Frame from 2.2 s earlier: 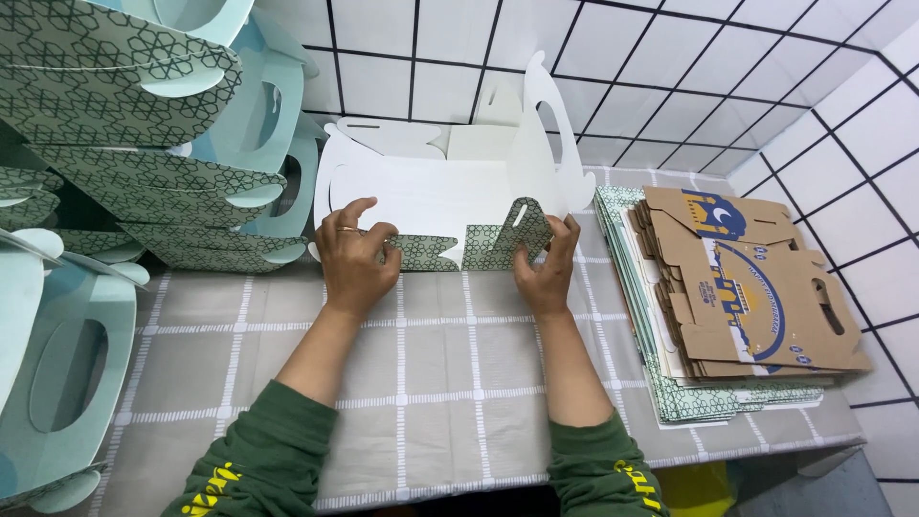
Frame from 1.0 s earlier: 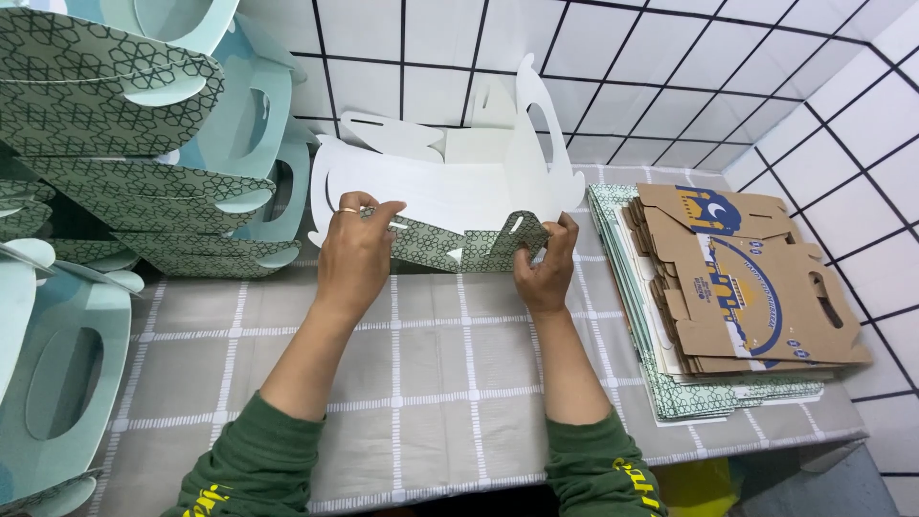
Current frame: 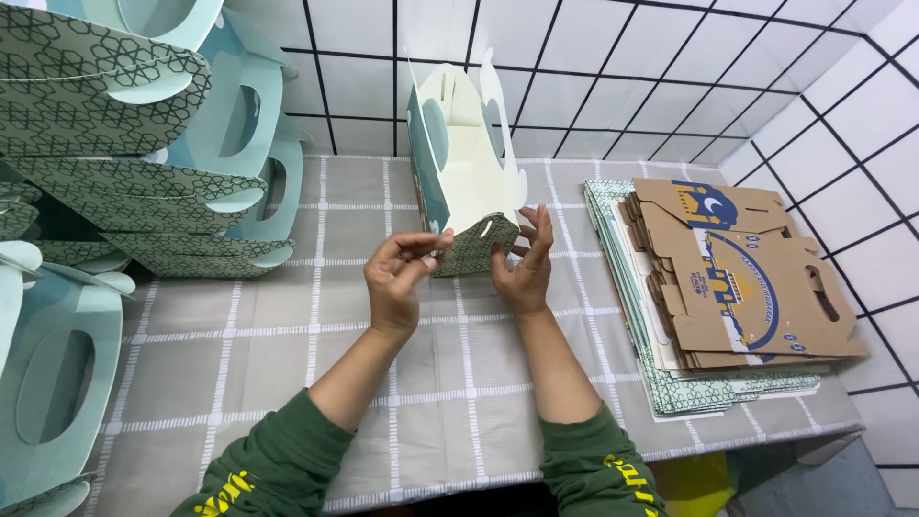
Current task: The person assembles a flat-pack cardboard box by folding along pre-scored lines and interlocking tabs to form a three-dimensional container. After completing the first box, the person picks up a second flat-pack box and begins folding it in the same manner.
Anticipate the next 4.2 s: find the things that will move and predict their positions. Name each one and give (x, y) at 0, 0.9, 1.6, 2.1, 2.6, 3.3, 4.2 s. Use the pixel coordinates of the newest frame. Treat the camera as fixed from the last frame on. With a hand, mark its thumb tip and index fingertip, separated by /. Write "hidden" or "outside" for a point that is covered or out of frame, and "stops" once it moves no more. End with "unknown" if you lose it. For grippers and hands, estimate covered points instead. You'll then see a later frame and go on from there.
teal patterned cardboard gable box: (467, 184) (446, 192) (474, 216) (463, 207) (460, 183) stops
left hand: (434, 259)/(439, 238) (480, 280)/(402, 215) (427, 285)/(371, 187) (388, 248)/(356, 202) (437, 260)/(419, 209) (448, 278)/(423, 211) (372, 226)/(360, 218)
right hand: (496, 247)/(544, 208) (486, 271)/(481, 236) (615, 235)/(593, 215) (534, 251)/(537, 218) (488, 254)/(514, 211) (479, 256)/(489, 253) (488, 242)/(509, 236)

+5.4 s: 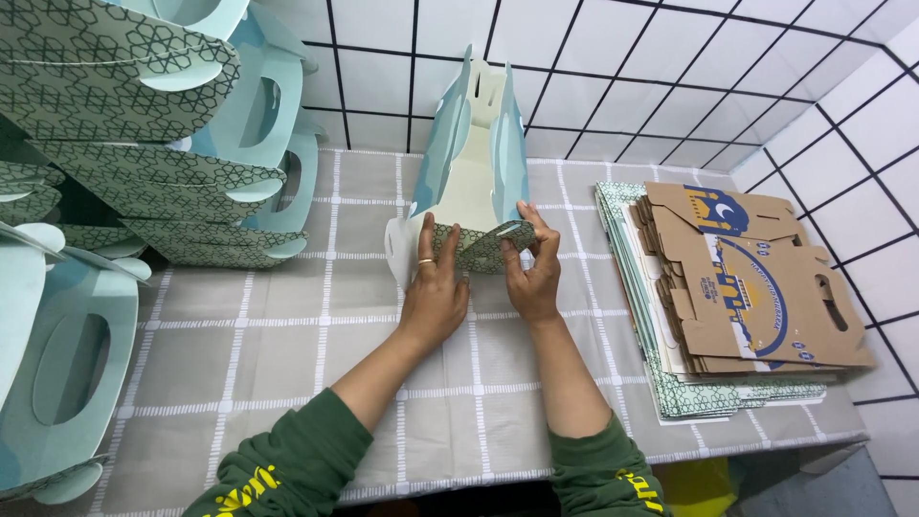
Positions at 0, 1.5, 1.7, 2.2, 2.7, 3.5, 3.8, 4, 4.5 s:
left hand: (459, 281)/(457, 226) (464, 264)/(446, 235) (463, 268)/(447, 237) (463, 270)/(446, 238) (474, 264)/(486, 241) (427, 255)/(419, 235) (416, 227)/(401, 223) (424, 226)/(408, 220) (480, 266)/(427, 201)
right hand: (503, 239)/(521, 234) (493, 241)/(544, 224) (498, 236)/(548, 224) (504, 235)/(552, 225) (478, 250)/(521, 238) (491, 252)/(510, 243) (492, 253)/(514, 251) (490, 254)/(510, 247) (477, 266)/(514, 205)

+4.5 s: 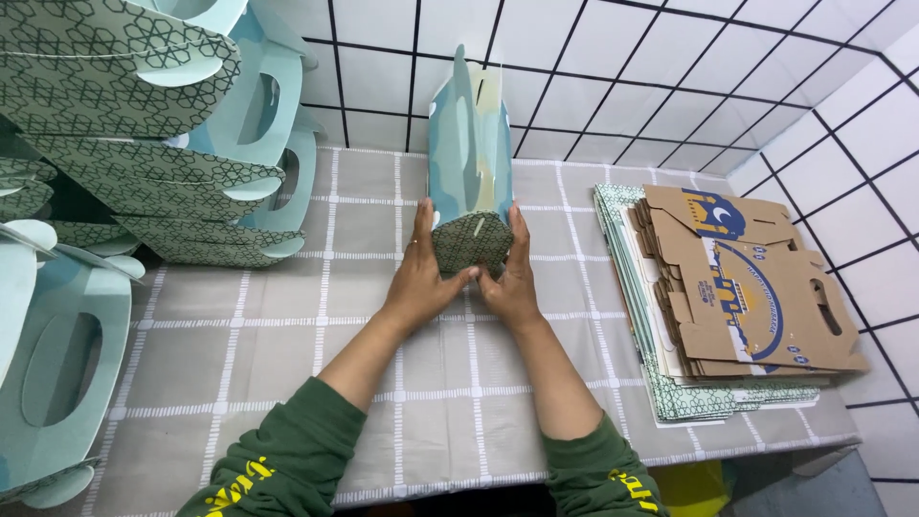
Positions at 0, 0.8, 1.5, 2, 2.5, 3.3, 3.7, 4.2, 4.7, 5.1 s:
teal patterned cardboard gable box: (471, 175) (437, 170) (493, 214) (456, 193) (459, 178) (470, 191) (487, 208) (485, 202) (479, 201) (467, 217)
left hand: (479, 266)/(426, 200) (462, 248)/(370, 193) (419, 264)/(379, 179) (415, 235)/(363, 184) (446, 243)/(420, 196) (452, 273)/(423, 197) (458, 274)/(458, 226) (456, 254)/(444, 216) (458, 246)/(405, 195) (371, 202)/(337, 179)
right hand: (475, 266)/(513, 205) (474, 268)/(473, 226) (597, 234)/(592, 212) (511, 250)/(551, 203) (467, 268)/(511, 211) (514, 255)/(511, 217) (478, 276)/(489, 230) (466, 270)/(478, 236) (455, 290)/(450, 254) (599, 243)/(608, 215)

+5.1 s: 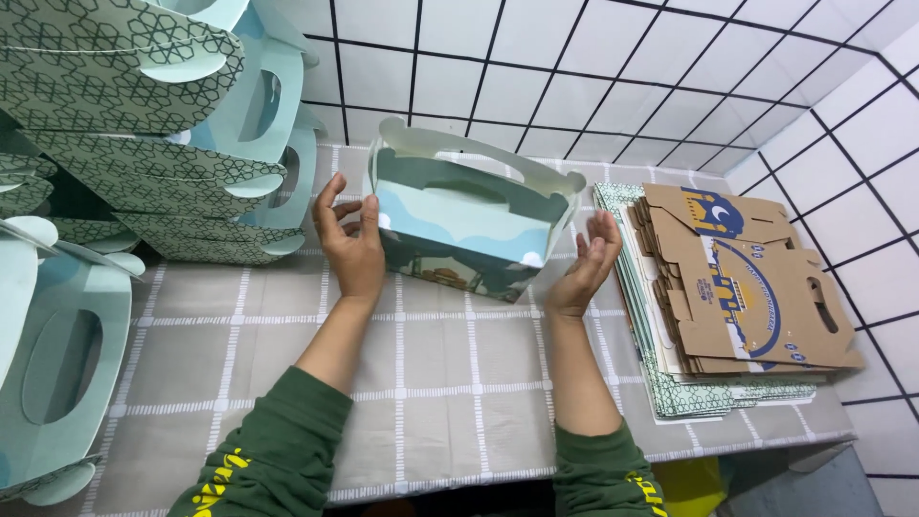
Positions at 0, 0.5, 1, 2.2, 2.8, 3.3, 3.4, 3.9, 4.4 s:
teal patterned cardboard gable box: (468, 215) (458, 229) (457, 224) (456, 218) (457, 218) (464, 216) (465, 223) (484, 251) (484, 265)
left hand: (372, 200)/(339, 177) (411, 214)/(377, 169) (437, 244)/(445, 208) (461, 255)/(462, 224) (456, 247)/(456, 234) (439, 235)/(420, 183) (436, 233)/(425, 182) (447, 245)/(449, 230) (428, 263)/(449, 214)
right hand: (600, 242)/(609, 214) (535, 270)/(519, 235) (505, 287)/(487, 248) (509, 285)/(491, 228) (505, 286)/(470, 259) (537, 250)/(501, 231) (532, 248)/(508, 227) (535, 240)/(571, 208) (550, 238)/(571, 220)

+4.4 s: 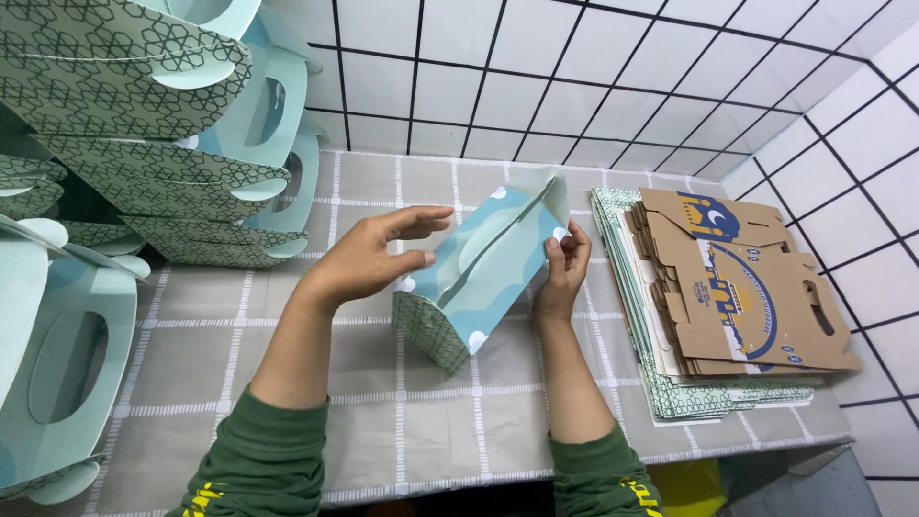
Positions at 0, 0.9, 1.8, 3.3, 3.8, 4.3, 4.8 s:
teal patterned cardboard gable box: (484, 266) (466, 256) (434, 232) (466, 198) (463, 195) (452, 194) (452, 195)
left hand: (430, 261)/(450, 213) (396, 201)/(382, 173) (458, 258)/(449, 193) (486, 253)/(490, 255) (499, 260)/(499, 213) (494, 259)/(495, 228) (492, 252)/(492, 244)
right hand: (549, 240)/(570, 222) (538, 260)/(571, 212) (527, 259)/(530, 229) (511, 256)/(506, 257) (496, 259)/(495, 262) stops

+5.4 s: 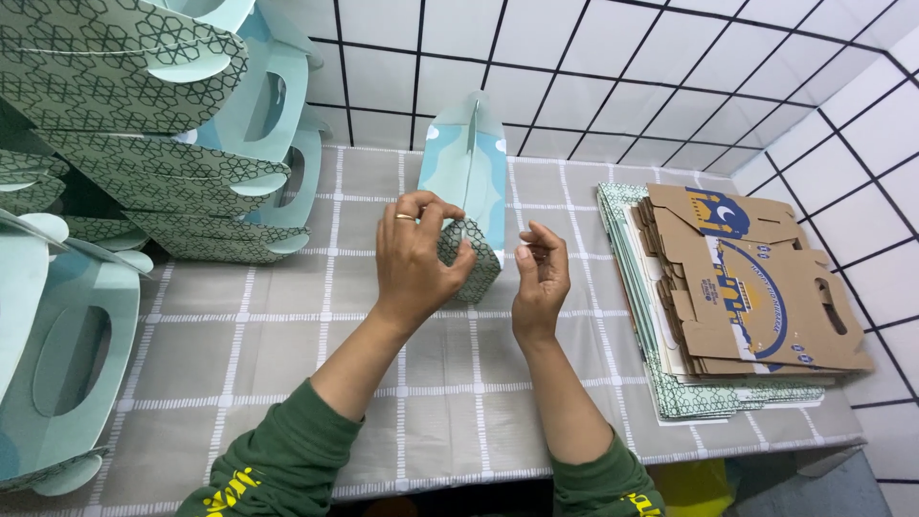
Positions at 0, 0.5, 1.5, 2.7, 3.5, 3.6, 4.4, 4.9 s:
teal patterned cardboard gable box: (464, 194) (457, 185) (471, 246) (461, 205) stops
left hand: (462, 242)/(458, 220) (422, 215)/(419, 219) (382, 200)/(349, 149) (494, 268)/(481, 260) (491, 263)/(491, 238) (492, 261)/(491, 239) (489, 262)/(482, 262) (492, 251)/(482, 251)
right hand: (522, 247)/(533, 224) (541, 241)/(543, 230) (574, 242)/(572, 206) (512, 253)/(512, 250) (496, 255)/(504, 259) (496, 257)/(504, 264) (505, 256)/(509, 265) (504, 260)/(504, 269)

